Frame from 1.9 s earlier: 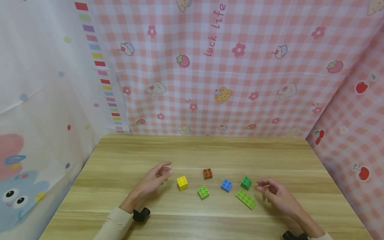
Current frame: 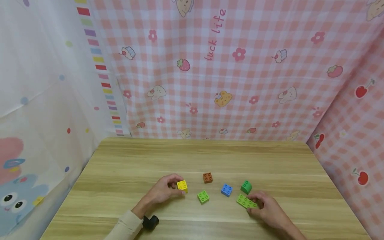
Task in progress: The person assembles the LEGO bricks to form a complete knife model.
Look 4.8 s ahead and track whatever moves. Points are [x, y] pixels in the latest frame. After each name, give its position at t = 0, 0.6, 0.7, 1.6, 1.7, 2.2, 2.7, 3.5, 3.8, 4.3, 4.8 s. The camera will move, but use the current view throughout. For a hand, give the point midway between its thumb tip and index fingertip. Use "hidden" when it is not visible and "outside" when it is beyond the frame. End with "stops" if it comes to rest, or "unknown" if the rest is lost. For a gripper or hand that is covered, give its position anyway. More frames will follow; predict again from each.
long lime green plate: [247, 203] [245, 196] [242, 192] [209, 170] [206, 171] [189, 178] [185, 181] [183, 184] stops
right hand: [243, 200] [241, 194] [238, 190] [208, 170] [205, 170] [189, 176] [184, 180] stops

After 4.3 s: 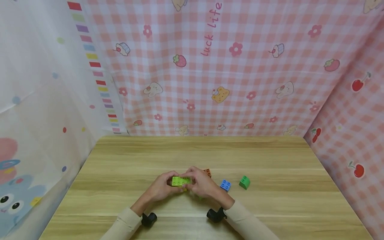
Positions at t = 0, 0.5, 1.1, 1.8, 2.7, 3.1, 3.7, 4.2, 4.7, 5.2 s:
right hand: [181, 179] [181, 178] [181, 179] [181, 179] [181, 178] [181, 178] [182, 178] [182, 179] [182, 179] [192, 176]

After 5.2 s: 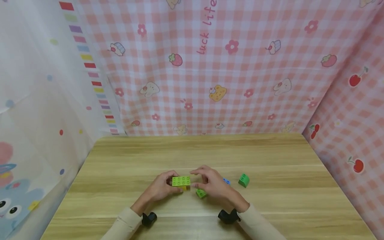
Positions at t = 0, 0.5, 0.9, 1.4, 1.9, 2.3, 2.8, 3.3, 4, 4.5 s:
lime green square brick: [201, 193] [201, 193] [201, 193] [201, 192] [201, 192] [201, 192] [199, 188] [194, 175] [180, 174] [179, 177]
right hand: [190, 176] [201, 184] [198, 189] [198, 190] [198, 190] [198, 190] [196, 186] [190, 174] [178, 173] [178, 176]

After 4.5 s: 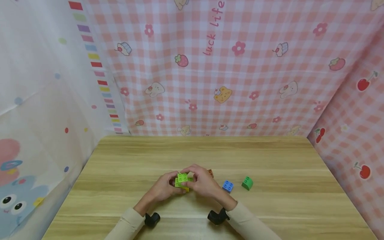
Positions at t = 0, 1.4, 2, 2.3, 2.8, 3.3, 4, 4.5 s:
right hand: [181, 177] [182, 178] [183, 178] [183, 178] [183, 178] [183, 179] [190, 175] [210, 173]

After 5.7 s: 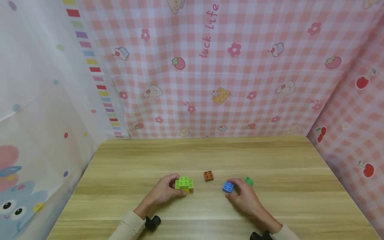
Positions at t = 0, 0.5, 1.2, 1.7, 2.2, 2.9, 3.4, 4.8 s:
blue square brick: [228, 187] [228, 187] [226, 187] [217, 181] [207, 176] [188, 173] [182, 175] [183, 178]
right hand: [224, 185] [224, 185] [223, 184] [215, 179] [205, 174] [186, 172] [181, 174] [181, 176]

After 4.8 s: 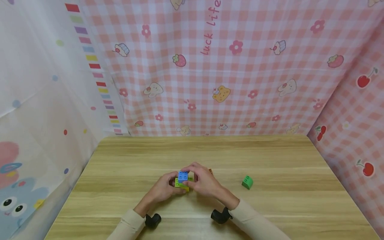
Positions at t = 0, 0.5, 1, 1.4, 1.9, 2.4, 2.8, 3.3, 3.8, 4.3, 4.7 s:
right hand: [181, 174] [181, 175] [182, 175] [181, 175] [182, 176] [183, 177] [183, 177] [183, 177] [182, 177] [185, 174] [195, 169]

